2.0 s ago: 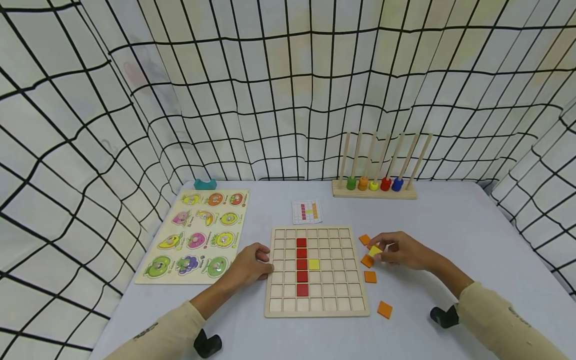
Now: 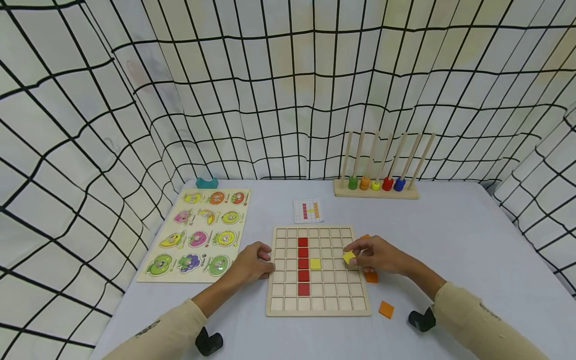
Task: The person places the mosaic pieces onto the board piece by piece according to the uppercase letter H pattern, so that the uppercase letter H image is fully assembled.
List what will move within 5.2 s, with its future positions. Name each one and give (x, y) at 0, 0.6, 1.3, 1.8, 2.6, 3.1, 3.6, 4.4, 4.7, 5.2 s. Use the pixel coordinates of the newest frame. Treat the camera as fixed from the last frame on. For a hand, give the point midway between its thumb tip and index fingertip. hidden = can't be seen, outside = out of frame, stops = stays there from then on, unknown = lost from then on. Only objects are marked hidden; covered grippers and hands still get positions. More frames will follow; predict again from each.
yellow square tile: (349, 257) (342, 262) (330, 263) stops
right hand: (335, 257) (329, 262) (317, 261) (314, 262) (314, 263) (321, 253) (353, 242) (361, 245) stops

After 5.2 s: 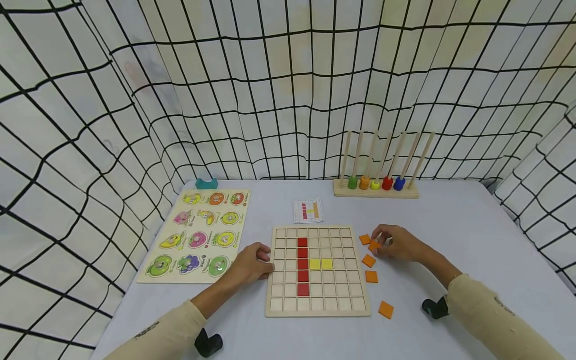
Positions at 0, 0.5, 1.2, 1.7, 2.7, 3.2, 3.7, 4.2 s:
orange square tile: (374, 246) (371, 245) (362, 243) (358, 243) (346, 244) (341, 241) (339, 241) (337, 241)
right hand: (360, 245) (355, 245) (348, 244) (345, 244) (334, 244) (328, 242) (326, 241) (324, 241)

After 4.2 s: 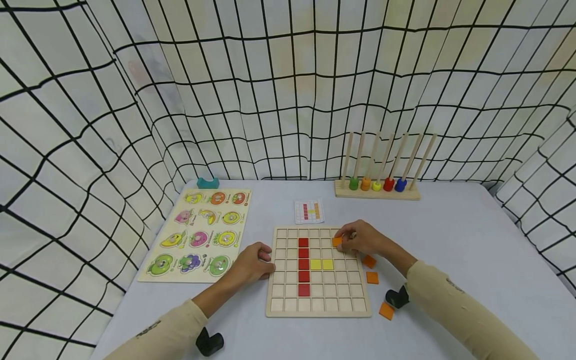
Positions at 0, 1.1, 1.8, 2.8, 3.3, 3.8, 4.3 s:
right hand: (325, 241) (324, 242) (333, 233) (353, 237) stops

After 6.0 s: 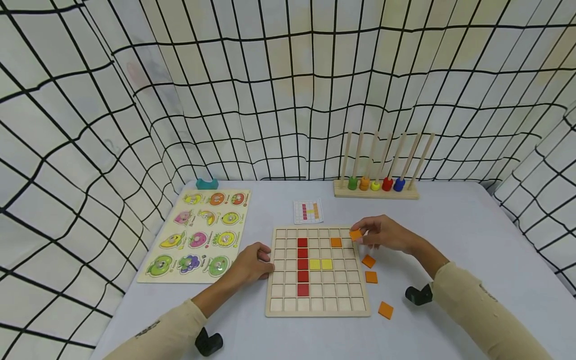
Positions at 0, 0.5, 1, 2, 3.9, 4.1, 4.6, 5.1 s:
orange square tile: (356, 234) (353, 240) (348, 244) (340, 250) stops
right hand: (343, 235) (340, 241) (336, 246) (328, 249) (329, 248) (334, 246) (350, 249) (355, 257)

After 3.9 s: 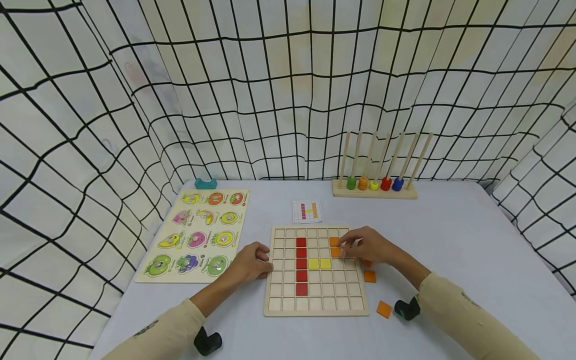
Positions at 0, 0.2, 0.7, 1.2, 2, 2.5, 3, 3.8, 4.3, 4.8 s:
orange square tile: (367, 263) (367, 263) (367, 263) (367, 260) (366, 261) (368, 261) (367, 254) (362, 250) (359, 252) (355, 254)
right hand: (328, 248) (332, 246) (348, 249) (354, 257) (352, 260) (354, 260) (352, 256) (348, 251) (346, 253) (343, 254)

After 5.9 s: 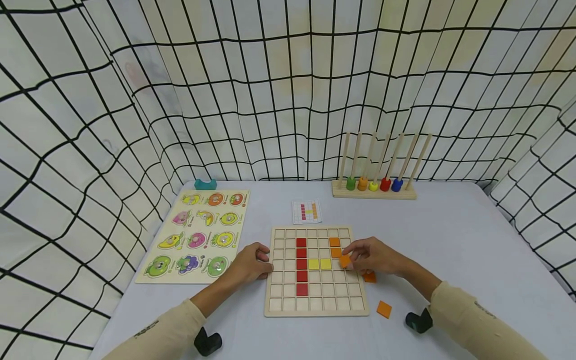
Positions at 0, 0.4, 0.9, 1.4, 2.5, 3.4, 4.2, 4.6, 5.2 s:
orange square tile: (369, 277) (369, 277) (369, 277) (369, 277) (369, 277) (369, 276) (368, 274) (368, 268) (362, 267)
right hand: (333, 261) (328, 261) (325, 262) (326, 263) (349, 262) (354, 275) (353, 273) (351, 269) (349, 267)

